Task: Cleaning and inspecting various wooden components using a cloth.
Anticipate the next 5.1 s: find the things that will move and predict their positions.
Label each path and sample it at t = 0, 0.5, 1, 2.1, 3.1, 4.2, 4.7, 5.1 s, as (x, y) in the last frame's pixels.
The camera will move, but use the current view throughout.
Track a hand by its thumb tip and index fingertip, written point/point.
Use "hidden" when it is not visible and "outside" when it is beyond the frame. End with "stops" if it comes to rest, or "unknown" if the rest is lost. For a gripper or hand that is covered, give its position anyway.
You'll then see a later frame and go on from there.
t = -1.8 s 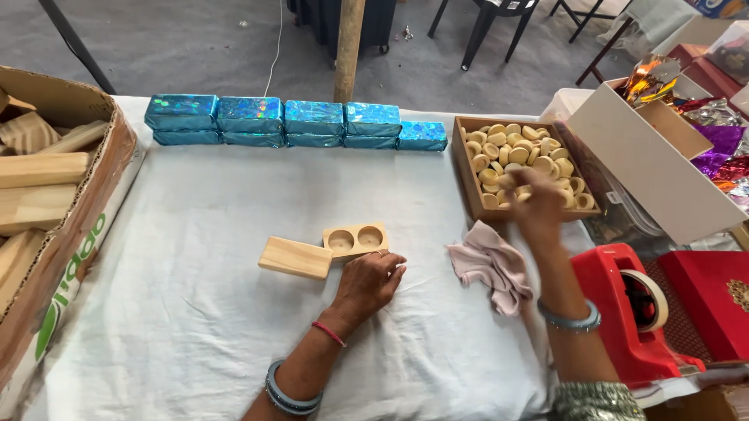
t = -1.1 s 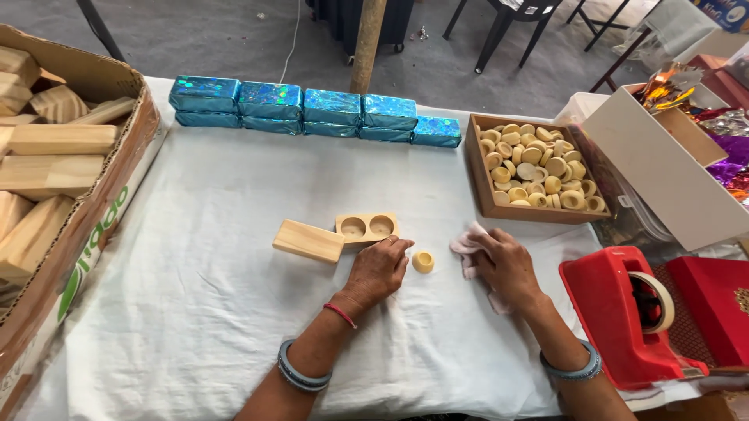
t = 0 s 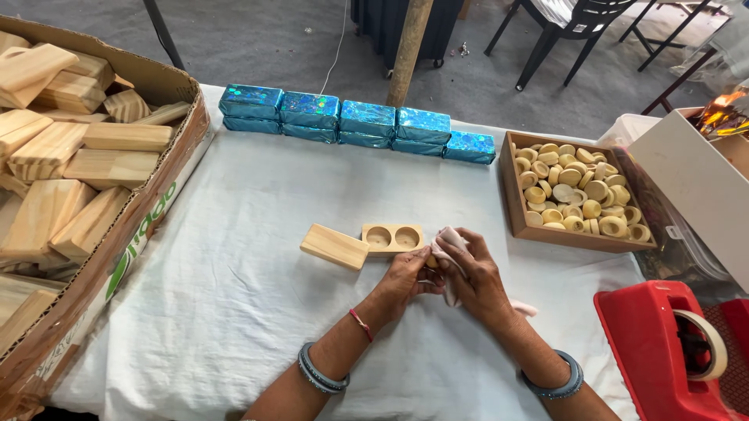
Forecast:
pale pink cloth: (448, 250) (449, 280) (443, 286) (455, 271) (459, 268) (461, 265) (459, 266) (458, 271)
small round wooden cup: (431, 262) (434, 248) (435, 252) (446, 252) (447, 258) (445, 257) (443, 258) (431, 242)
left hand: (427, 245)/(443, 264) (433, 249)/(443, 249) (430, 249)/(442, 272) (442, 252)/(453, 249) (442, 252)/(451, 263) (443, 254)/(452, 255) (443, 253)/(451, 255) (426, 240)/(441, 245)
right hand: (442, 264)/(440, 237) (442, 267)/(444, 249) (445, 270)/(443, 258) (448, 265)/(448, 238) (454, 266)/(451, 241) (455, 260)/(454, 241) (453, 265)/(450, 243) (452, 253)/(468, 217)

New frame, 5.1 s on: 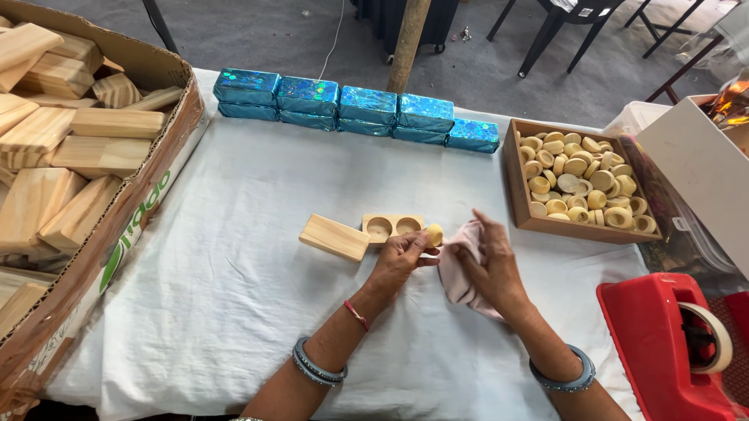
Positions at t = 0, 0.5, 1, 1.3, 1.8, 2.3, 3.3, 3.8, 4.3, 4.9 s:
pale pink cloth: (461, 267) (450, 276) (453, 280) (451, 278) (454, 276) (455, 279) (453, 279) (459, 272) (454, 278) (457, 269)
small round wooden cup: (433, 236) (443, 246) (453, 245) (446, 254) (449, 250) (451, 248) (444, 253) (451, 248) (444, 258) (438, 243)
left hand: (428, 235)/(443, 240) (445, 250)/(453, 244) (446, 252)/(453, 243) (443, 248)/(450, 252) (444, 248)/(453, 244) (446, 252)/(454, 241) (442, 246)/(451, 250) (446, 250)/(457, 245) (444, 248)/(455, 252) (441, 250)/(448, 234)
right hand: (455, 249)/(471, 211) (454, 254)/(450, 228) (457, 253)/(456, 229) (456, 255)/(452, 234) (457, 255)/(454, 231) (461, 255)/(458, 232) (456, 259)/(455, 235) (458, 257)/(458, 234) (455, 260)/(453, 236) (450, 255)/(459, 240)

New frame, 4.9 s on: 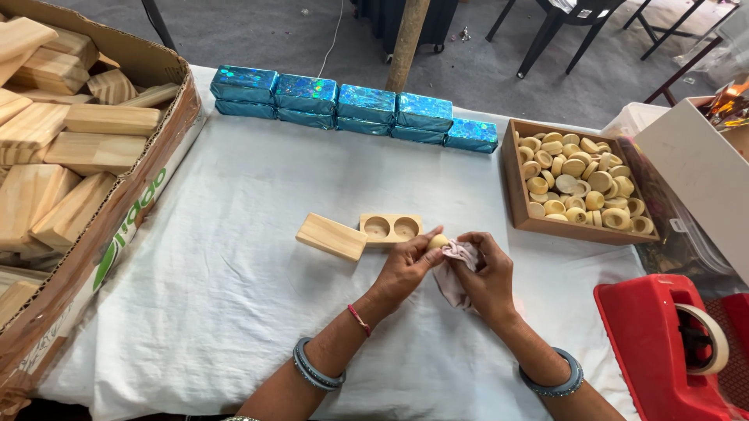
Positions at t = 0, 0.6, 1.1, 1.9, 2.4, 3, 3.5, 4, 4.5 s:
pale pink cloth: (456, 269) (447, 273) (454, 273) (446, 257) (449, 266) (451, 275) (450, 256) (450, 267) (451, 279)
left hand: (441, 250)/(448, 234) (431, 239)/(438, 227) (445, 248)/(453, 249) (422, 236)/(438, 233) (440, 246)/(456, 255) (443, 250)/(452, 260) (437, 247)/(450, 248) (436, 245)/(441, 234) (431, 242)/(442, 237)
right hand: (449, 255)/(460, 241) (443, 269)/(441, 254) (458, 261)/(454, 233) (451, 256)/(448, 233) (450, 253)/(446, 226) (453, 264)/(445, 237) (450, 262)/(444, 231) (445, 265)/(444, 249) (451, 267)/(447, 250)

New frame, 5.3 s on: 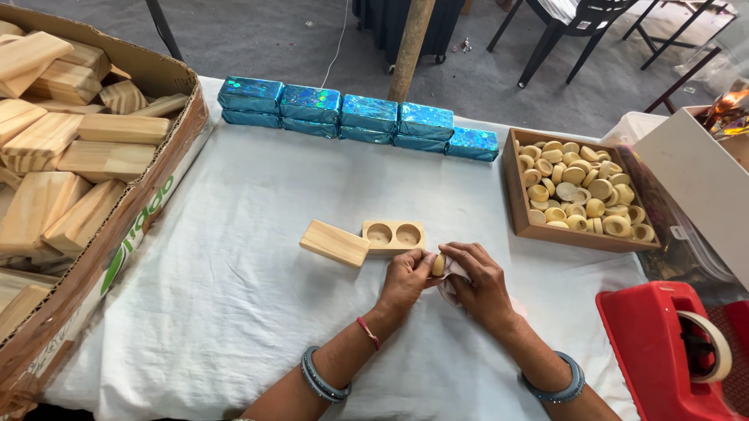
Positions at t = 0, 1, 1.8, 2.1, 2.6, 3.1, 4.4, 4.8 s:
small round wooden cup: (438, 265) (437, 255) (446, 253) (450, 252) (434, 251) (437, 245) (444, 250) (433, 248)
left hand: (435, 254)/(442, 261) (433, 249)/(442, 240) (443, 256)/(452, 263) (447, 263)/(451, 244) (443, 258)/(447, 240) (435, 248)/(449, 257) (439, 252)/(447, 243) (432, 250)/(441, 242)
right hand: (453, 273)/(442, 244) (462, 258)/(462, 235) (453, 270)/(446, 238) (466, 270)/(453, 234) (459, 269)/(453, 250) (447, 272)/(445, 245) (449, 261)/(449, 234) (445, 270)/(442, 253)

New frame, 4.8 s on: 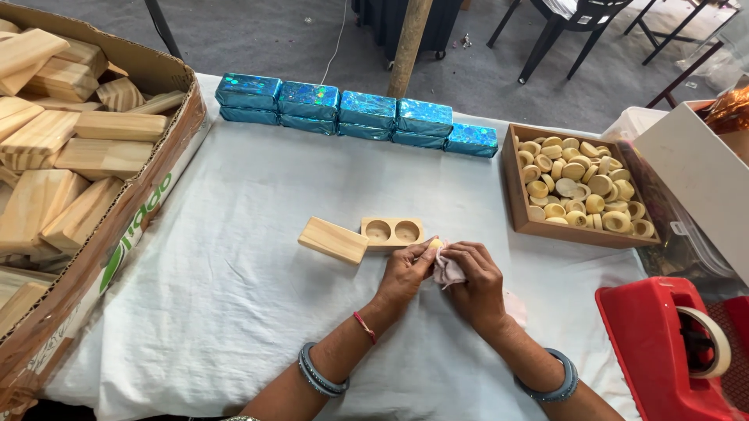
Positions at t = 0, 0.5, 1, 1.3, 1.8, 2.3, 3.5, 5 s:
pale pink cloth: (449, 271) (449, 288) (476, 273) (475, 274) (476, 272) (494, 273) (501, 267) (444, 277)
small round wooden cup: (435, 246) (431, 247) (402, 220) (385, 215) (384, 231) hidden hidden (358, 229)
two-hole wooden box with swivel lid: (362, 237) (362, 237) (362, 237) (362, 237) (362, 237) (362, 237) (370, 241) (344, 236)
left hand: (434, 248)/(444, 240) (438, 246)/(436, 237) (396, 219)/(396, 206) (378, 212)/(378, 202) (375, 223)/(381, 209) (430, 247)/(425, 227) (414, 262)/(413, 209) (418, 258)/(421, 255)
right hand: (447, 268)/(445, 251) (451, 275)/(440, 268) (476, 245)/(476, 240) (474, 246)/(474, 240) (479, 244)/(476, 237) (491, 231)/(506, 210) (543, 199)/(557, 193) (426, 269)/(431, 236)

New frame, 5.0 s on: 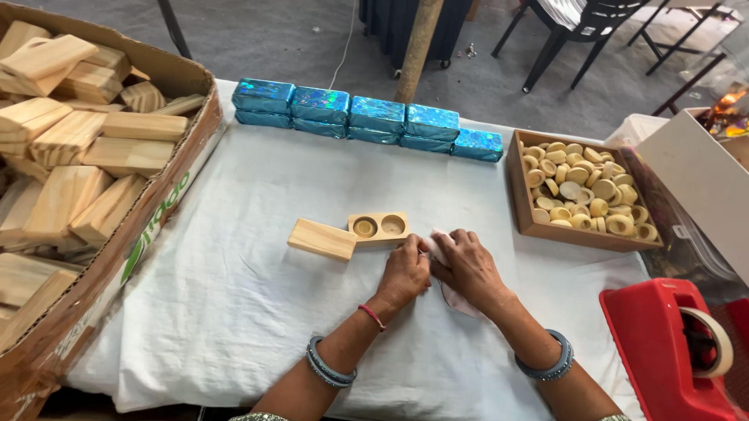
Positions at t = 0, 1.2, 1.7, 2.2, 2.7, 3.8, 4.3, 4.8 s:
pale pink cloth: (447, 271) (453, 263) (456, 259) (454, 254) stops
left hand: (422, 254)/(425, 251) (443, 249)/(449, 260) (445, 248)/(448, 257) (443, 248)/(449, 253) (441, 247)/(451, 251) (443, 245)/(450, 241) stops
right hand: (430, 265)/(434, 233) (449, 260)/(440, 234) (451, 257)/(446, 236) (452, 254)/(445, 233) (448, 256)/(447, 232) (458, 249)/(455, 223) (454, 252)/(450, 227) (449, 252)/(448, 230)

